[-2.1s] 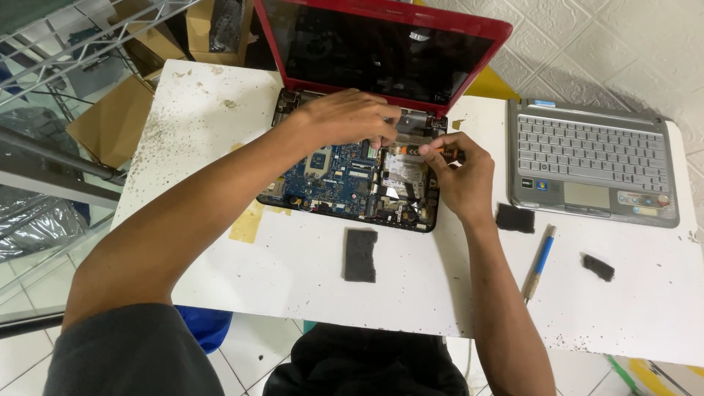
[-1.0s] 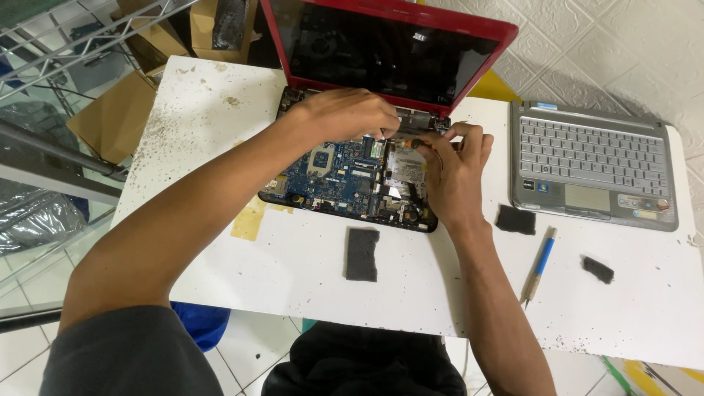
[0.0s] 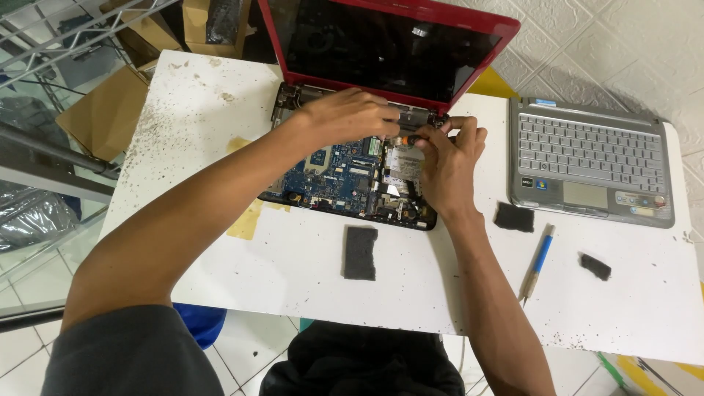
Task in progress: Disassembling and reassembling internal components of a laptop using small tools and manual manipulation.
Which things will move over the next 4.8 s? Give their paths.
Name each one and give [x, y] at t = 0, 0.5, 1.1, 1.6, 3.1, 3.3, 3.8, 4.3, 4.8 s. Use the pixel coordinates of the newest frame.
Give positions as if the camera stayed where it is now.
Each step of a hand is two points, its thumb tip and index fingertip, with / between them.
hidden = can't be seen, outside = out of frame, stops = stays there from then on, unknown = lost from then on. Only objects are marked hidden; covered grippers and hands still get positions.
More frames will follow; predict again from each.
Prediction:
orange and black screwdriver: [429, 140] [439, 137] [452, 136] [453, 135] [389, 123] [391, 127] [377, 133] stops
left hand: [378, 133]/[381, 133] [362, 124]/[388, 131] [377, 135]/[383, 135] [377, 115]/[378, 113] [373, 112]/[363, 118] [371, 110]/[365, 117] [368, 105]/[363, 119] [374, 113]/[372, 115] [378, 116]/[372, 122]
right hand: [419, 136]/[419, 140] [433, 132]/[434, 139] [447, 130]/[461, 130] [461, 124]/[462, 125] [369, 135]/[388, 118] [381, 121]/[401, 122] [381, 132]/[393, 137] [386, 135]/[398, 136] [402, 138]/[400, 138]

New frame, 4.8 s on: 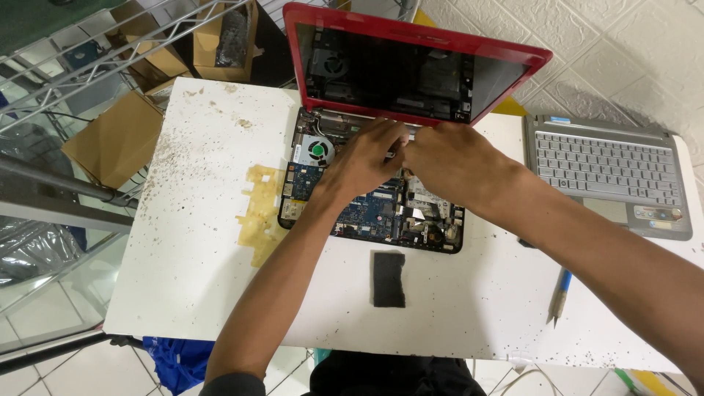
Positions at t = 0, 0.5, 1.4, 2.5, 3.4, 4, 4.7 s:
orange and black screwdriver: [411, 163] [411, 163] [418, 166] [470, 174] [468, 183] stops
left hand: [409, 144]/[403, 150] [409, 146]/[408, 141] [403, 166]/[403, 155] [418, 176]/[416, 164] [433, 182]/[443, 175] [437, 183]/[444, 170] [431, 182]/[433, 181]
right hand: [435, 165]/[431, 165] [436, 160]/[426, 156] [440, 162]/[420, 162] [470, 181]/[472, 168] [476, 188]/[469, 182] stops

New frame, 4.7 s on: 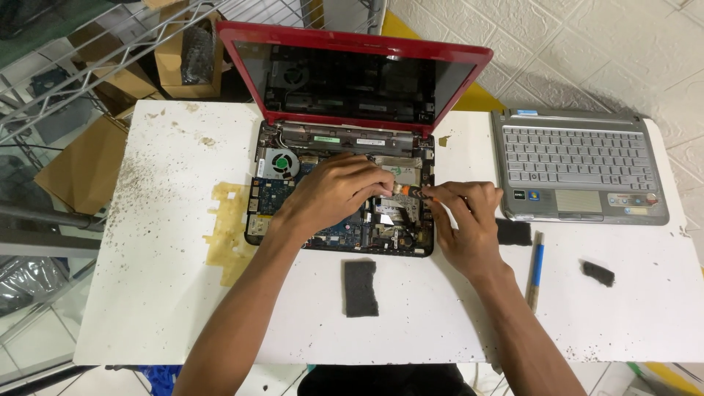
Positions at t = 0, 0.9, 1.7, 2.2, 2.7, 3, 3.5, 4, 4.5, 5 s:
orange and black screwdriver: [425, 192] [435, 192] [410, 159] [398, 155] [398, 150] [399, 149] [388, 147] [382, 140] [367, 146] [369, 156]
left hand: [388, 192]/[390, 190] [363, 167]/[372, 167] [348, 163]/[360, 166] [353, 168]/[359, 162] [353, 171]/[358, 165] stops
right hand: [431, 195]/[423, 188] [429, 196]/[430, 192] [406, 161]/[409, 155] [396, 160]/[399, 153] [392, 152]/[398, 146] [392, 153]/[397, 148] [373, 159]/[383, 146] [373, 150]/[400, 141] [365, 153]/[379, 151] [375, 155]/[378, 151]

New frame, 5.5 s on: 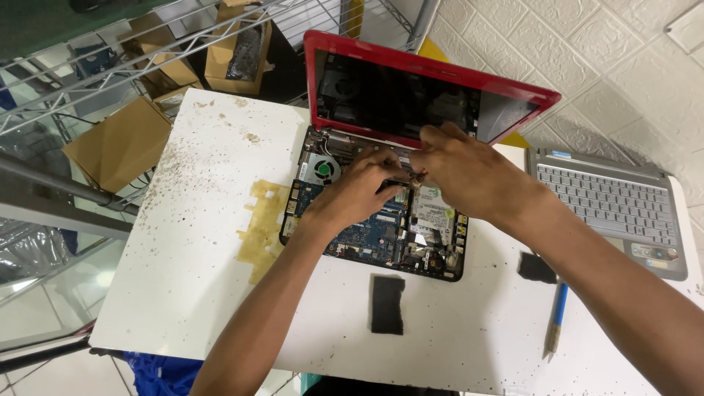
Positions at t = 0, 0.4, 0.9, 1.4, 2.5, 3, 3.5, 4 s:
orange and black screwdriver: [419, 176] [422, 177] [424, 175] [426, 174] [467, 189] [474, 202] [473, 208] [469, 215]
left hand: [401, 190]/[402, 181] [404, 195]/[402, 184] [405, 194]/[399, 184] [406, 194]/[402, 185] [416, 181]/[414, 179] [440, 202]/[437, 196] [449, 200]/[451, 196] [444, 198]/[451, 197]
right hand: [435, 181]/[429, 171] [436, 179]/[427, 166] [449, 170]/[443, 166] [444, 167]/[434, 167] [466, 197]/[465, 187] [474, 209]/[473, 201] [475, 209]/[467, 213] [461, 214]/[459, 217]

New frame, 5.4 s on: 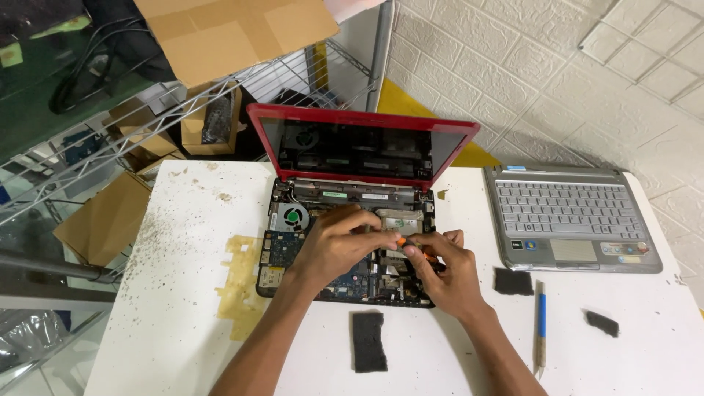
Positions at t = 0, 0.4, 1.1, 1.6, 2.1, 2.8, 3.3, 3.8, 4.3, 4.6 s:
orange and black screwdriver: [419, 249] [415, 247] [431, 231] [410, 228] [388, 219] [400, 221] [434, 242] [460, 255] [454, 262] [452, 263]
small green wireless card: [364, 229] [364, 229] [364, 229] [365, 230] [366, 230] [373, 228] [398, 240] [376, 221] stops
left hand: [393, 243]/[398, 240] [392, 245]/[395, 234] [369, 242]/[366, 216] [363, 231]/[369, 230] [356, 221]/[357, 224] [356, 223]/[358, 227] [396, 259]/[402, 226] [376, 238]/[381, 210] [369, 234]/[375, 209] [369, 238]/[378, 211]
right hand: [407, 247]/[403, 241] [406, 245]/[403, 239] [433, 227]/[428, 228] [381, 233]/[391, 236] [369, 230]/[376, 242] [381, 224]/[384, 238] [407, 243]/[405, 252] [467, 249]/[452, 252] [451, 259]/[459, 263] [444, 263]/[459, 265]

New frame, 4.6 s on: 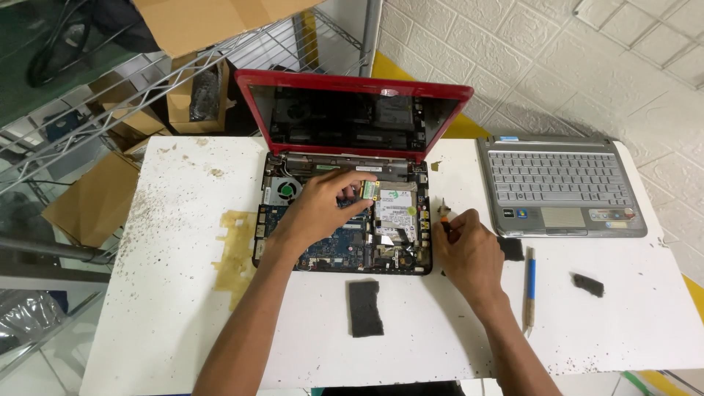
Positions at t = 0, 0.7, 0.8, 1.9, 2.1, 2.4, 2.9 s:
small green wireless card: [370, 190] [375, 190] [376, 191] [390, 197] [398, 202] stops
blue-handled craft knife: [530, 290] [530, 290] [534, 287] [586, 252] stops
square black foam piece: [509, 249] [509, 249] [509, 249] [509, 249] [502, 245] [482, 228] [511, 223]
left hand: [364, 205]/[373, 178] [377, 206]/[378, 180] [377, 207]/[379, 181] [394, 213]/[392, 192] [404, 220]/[399, 196] [406, 217]/[405, 195] [405, 209]/[405, 195]
right hand: [439, 229]/[453, 231] [528, 293]/[545, 305] [528, 294]/[541, 305] [535, 279]/[536, 253] [511, 264]/[501, 243] [498, 229]/[485, 222] [504, 224]/[507, 217]

